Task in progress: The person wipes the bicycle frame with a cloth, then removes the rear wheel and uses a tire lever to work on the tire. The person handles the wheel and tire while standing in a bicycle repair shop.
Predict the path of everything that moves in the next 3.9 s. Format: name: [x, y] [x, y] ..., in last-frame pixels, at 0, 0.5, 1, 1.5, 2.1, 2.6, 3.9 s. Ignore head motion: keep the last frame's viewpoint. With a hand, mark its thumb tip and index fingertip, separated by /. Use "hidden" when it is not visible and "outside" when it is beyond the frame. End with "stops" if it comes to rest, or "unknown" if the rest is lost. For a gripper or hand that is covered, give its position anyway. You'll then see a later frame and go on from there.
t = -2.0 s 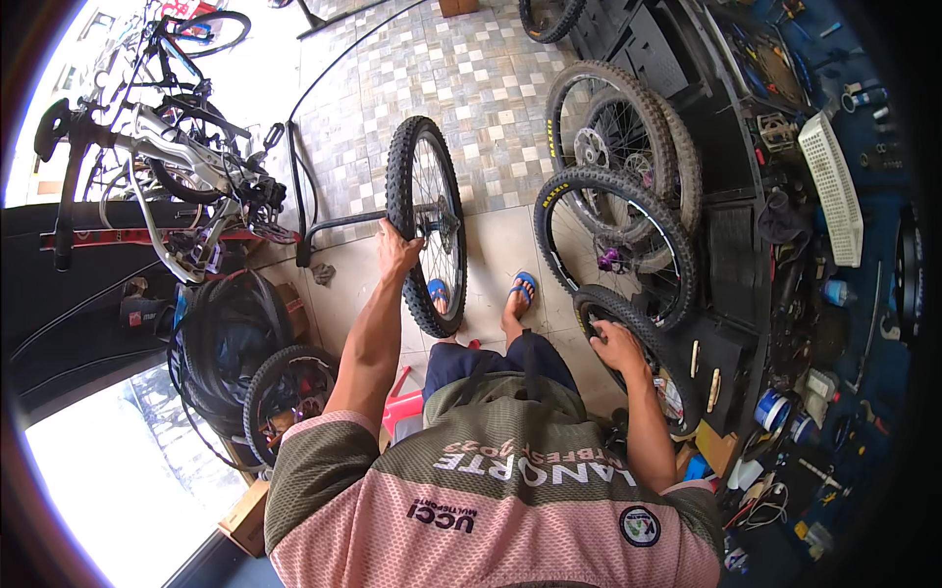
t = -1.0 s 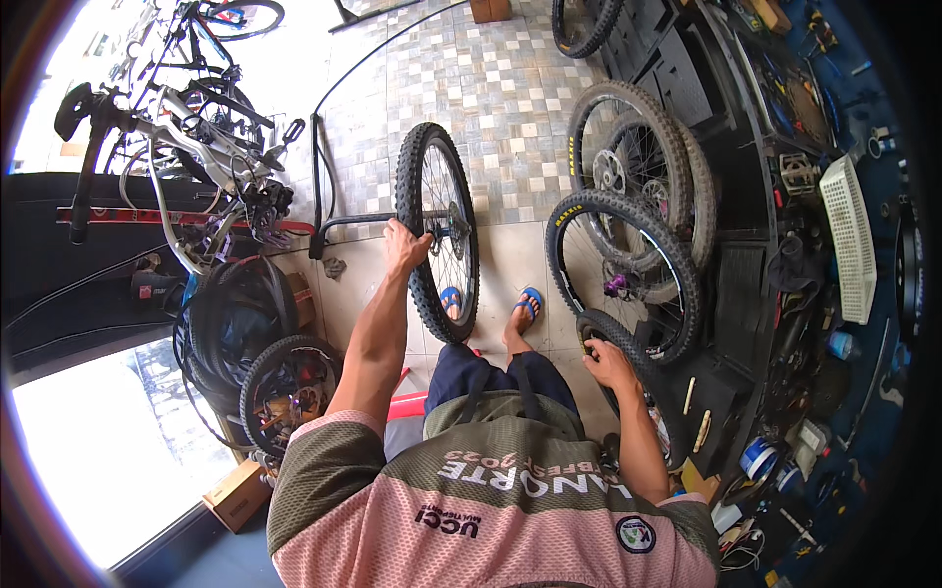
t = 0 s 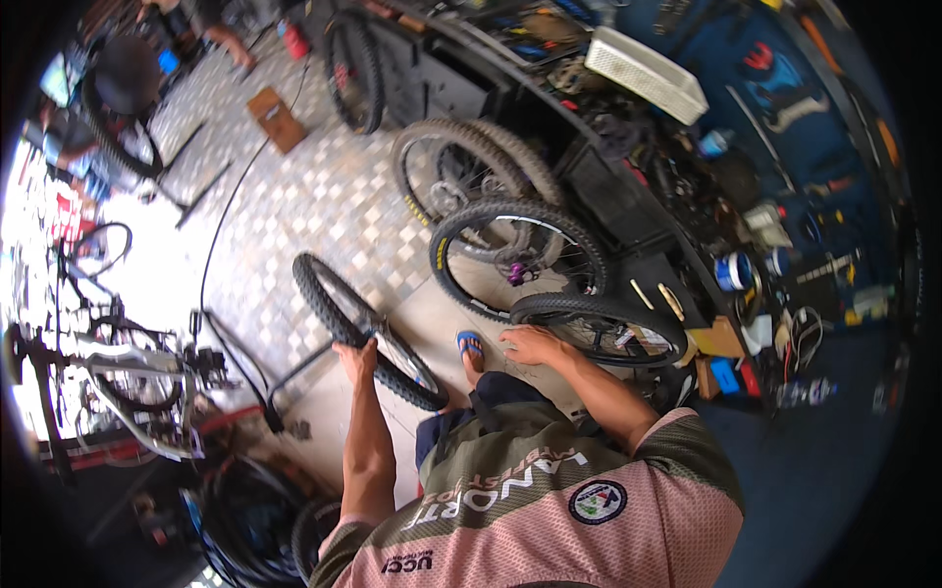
knobby black rear wheel: [371, 331] [398, 327] [416, 331] [430, 329] stops
black thru axle: hidden hidden hidden hidden [629, 16] [478, 177] [474, 212]
left hand: [373, 339]/[338, 344] [396, 328]/[360, 337] [422, 345]/[393, 348] [447, 346]/[413, 350] [447, 344]/[407, 349] [457, 267]/[452, 243] [496, 269]/[497, 264]
right hand: [506, 350]/[502, 335] [669, 115]/[670, 105] [656, 68]/[649, 63] [645, 82]/[643, 80] [642, 50]/[637, 55] [486, 237]/[472, 233] [706, 273]/[726, 266]

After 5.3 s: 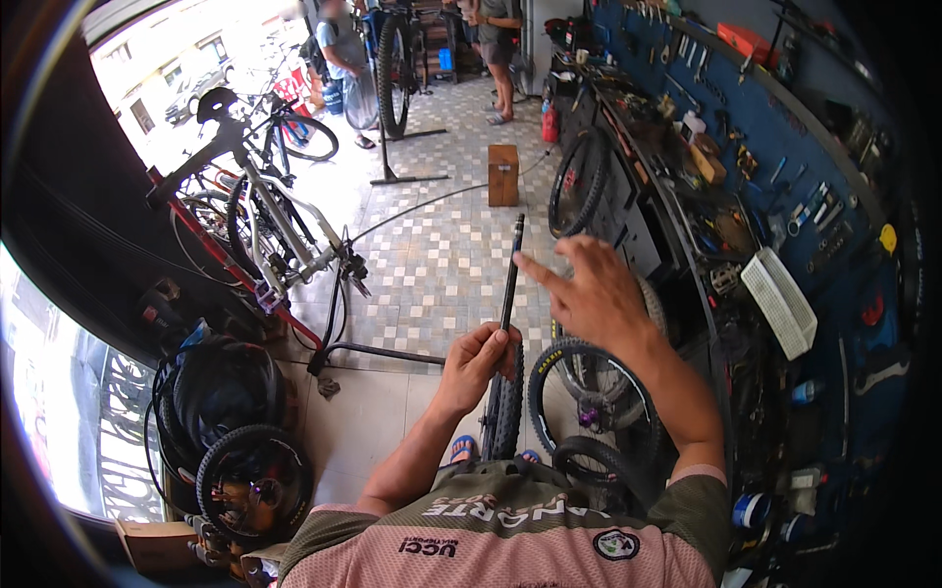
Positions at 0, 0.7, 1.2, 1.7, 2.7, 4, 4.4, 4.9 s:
black thru axle: [511, 279] [498, 269] [496, 271] [485, 265] [485, 266] [556, 274] [599, 280] [630, 299]
left hand: [500, 332]/[519, 339] [483, 323]/[503, 332] [480, 326]/[498, 335] [464, 319]/[487, 329] [468, 323]/[467, 317] [521, 311]/[518, 295] [560, 313]/[558, 314] [589, 313]/[593, 347]
right hand: [561, 293]/[520, 260] [547, 269]/[503, 235] [544, 261]/[497, 232] [534, 266]/[487, 234] [519, 300]/[476, 277] [570, 318]/[562, 271] [617, 336]/[631, 289] [649, 333]/[658, 280]

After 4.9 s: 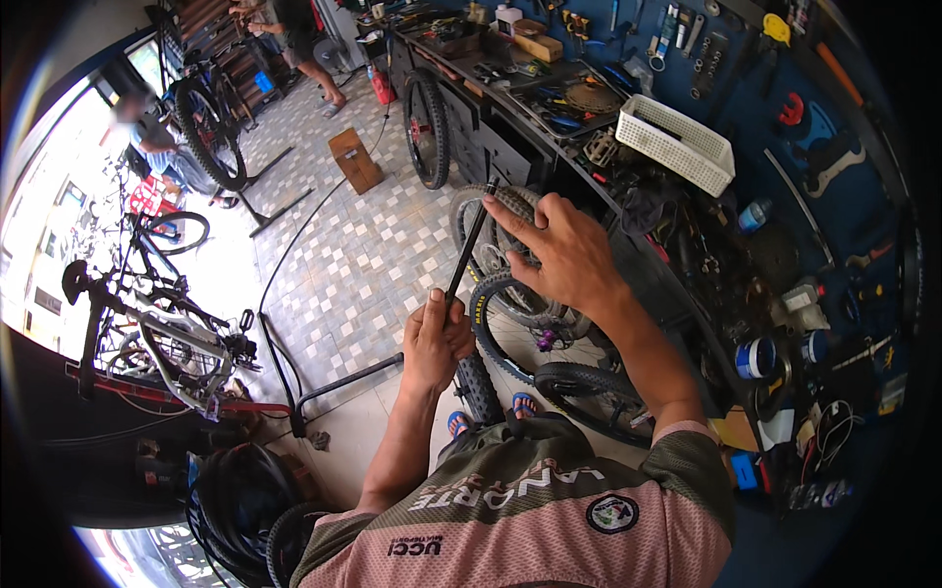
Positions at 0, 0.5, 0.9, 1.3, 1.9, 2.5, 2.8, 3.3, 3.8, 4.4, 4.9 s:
black thru axle: [468, 247] [455, 238] [501, 275] [538, 272] [452, 251] [321, 284] [302, 297] [295, 301] [292, 310] [306, 307] [365, 283]
left hand: [430, 287]/[455, 318] [423, 283]/[438, 317] [471, 303]/[462, 335] [507, 302]/[495, 335] [435, 294]/[439, 327] [324, 344]/[351, 374] [310, 357]/[336, 385] [301, 362]/[329, 389] [299, 368]/[325, 398] [310, 366]/[332, 395] [354, 334]/[370, 368]
right hand: [512, 270]/[479, 217] [500, 306]/[483, 265] [736, 335]/[765, 332] [733, 360]/[754, 358] [695, 269]/[725, 225] [377, 292]/[310, 270] [351, 291]/[279, 284] [339, 289]/[270, 288] [349, 330]/[284, 335] [352, 300]/[293, 289] [515, 306]/[505, 282]

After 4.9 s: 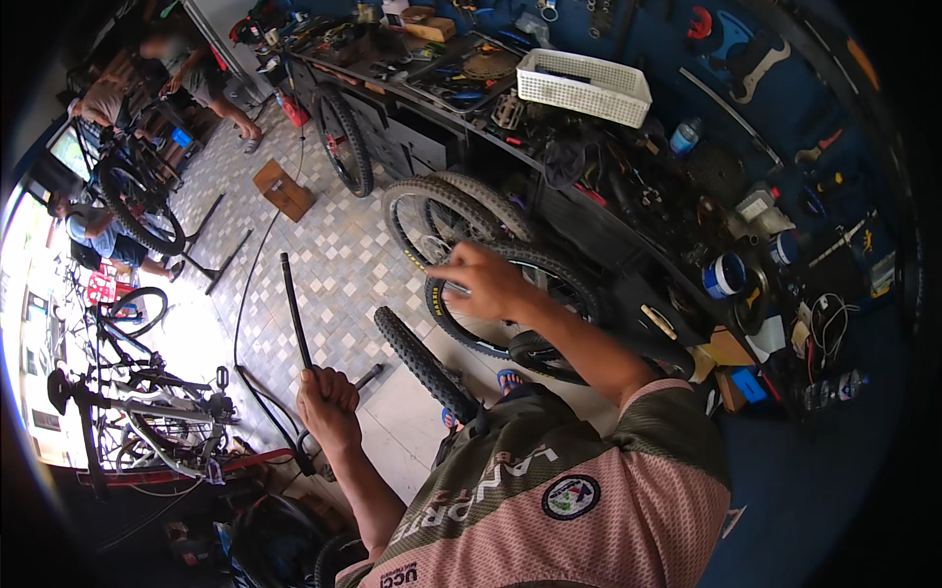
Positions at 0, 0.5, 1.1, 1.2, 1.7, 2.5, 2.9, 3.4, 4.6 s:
knobby black rear wheel: [430, 370] [430, 370] [430, 370] [430, 370] [430, 370] [402, 403] [341, 419] [291, 442] [245, 396]
black thru axle: [296, 315] [317, 314] [319, 313] [320, 322] [359, 386] [333, 482] [292, 465] [250, 473] [102, 465]
left hand: [300, 367]/[325, 395] [320, 363]/[341, 392] [332, 363]/[359, 385] [333, 368]/[357, 393] [371, 417]/[395, 432] [353, 508]/[364, 498] [308, 492]/[319, 480] [268, 494]/[281, 479] [120, 456]/[125, 444]
right hand: [450, 294]/[434, 273] [585, 189]/[586, 179] [597, 174]/[597, 169] [598, 175]/[601, 171] [495, 240]/[500, 239] [371, 423]/[373, 413] [324, 450]/[319, 433] [271, 492]/[264, 463] [219, 362]/[237, 368]

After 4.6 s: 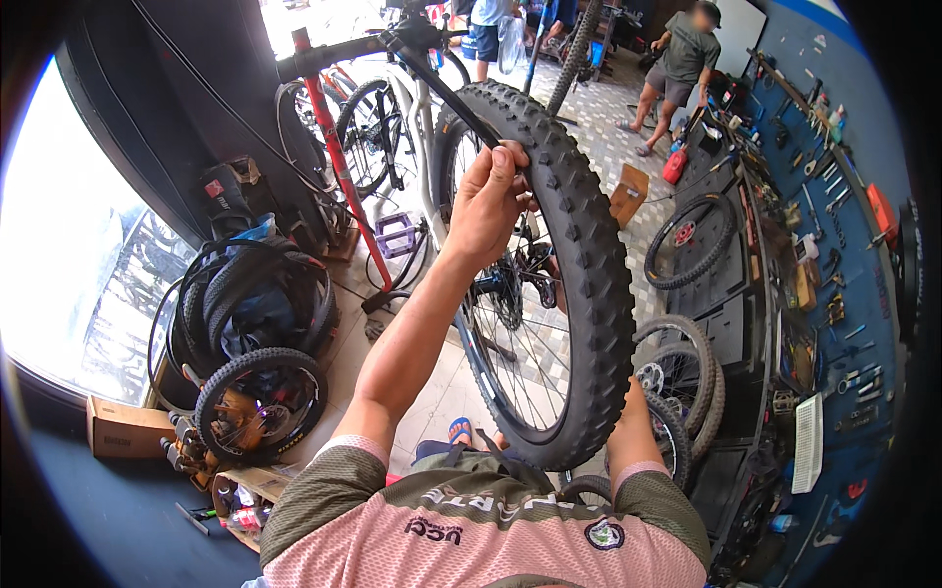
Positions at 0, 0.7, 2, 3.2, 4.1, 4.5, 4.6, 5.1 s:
knobby black rear wheel: [533, 279] [535, 275] [543, 242] [559, 241] [543, 234] [543, 236] [537, 239] [527, 240]
black thru axle: [447, 97] [431, 77] [428, 10] [408, 280] [394, 259] [418, 255] [432, 252] hidden
left hand: [497, 148]/[519, 159] [484, 122]/[508, 132] [460, 40]/[490, 51] [383, 310]/[380, 313] [363, 276]/[357, 275] [401, 248]/[389, 249] [432, 240]/[412, 239] [379, 208]/[406, 209]
right hand: [565, 244]/[545, 255] [553, 240]/[535, 247] [571, 247]/[563, 218] [689, 247]/[591, 215] [659, 235]/[574, 255] [655, 235]/[572, 252] [653, 237]/[568, 249] [634, 232]/[561, 230]

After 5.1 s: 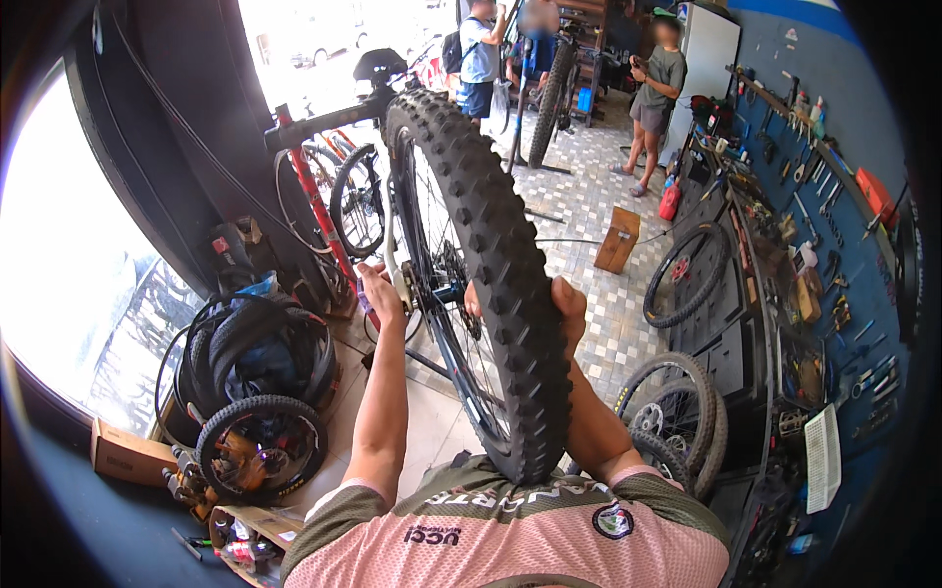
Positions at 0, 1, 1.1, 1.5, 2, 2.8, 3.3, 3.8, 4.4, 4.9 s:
knobby black rear wheel: [474, 290] [476, 298] [466, 304] [472, 326] stops
dark gray cloth: hidden hidden hidden [777, 492] [777, 492] [777, 492] [777, 492] [783, 509] [780, 522] [778, 511]
left hand: [359, 266]/[386, 267] [397, 314]/[405, 294] [383, 316]/[395, 297] [399, 332]/[409, 331] [565, 501]/[552, 506] [599, 517]/[579, 515] [542, 510]/[529, 506] [537, 489]/[524, 490] [529, 503]/[516, 502] [520, 518]/[508, 517]
right hand: [558, 272]/[488, 277] [541, 281]/[489, 279] [517, 262]/[481, 252] [637, 421]/[632, 406] [722, 529]/[716, 530] [738, 554]/[744, 547] [747, 494]/[756, 486] [794, 515]/[793, 522] [782, 532]/[786, 531] [768, 523]/[769, 530]

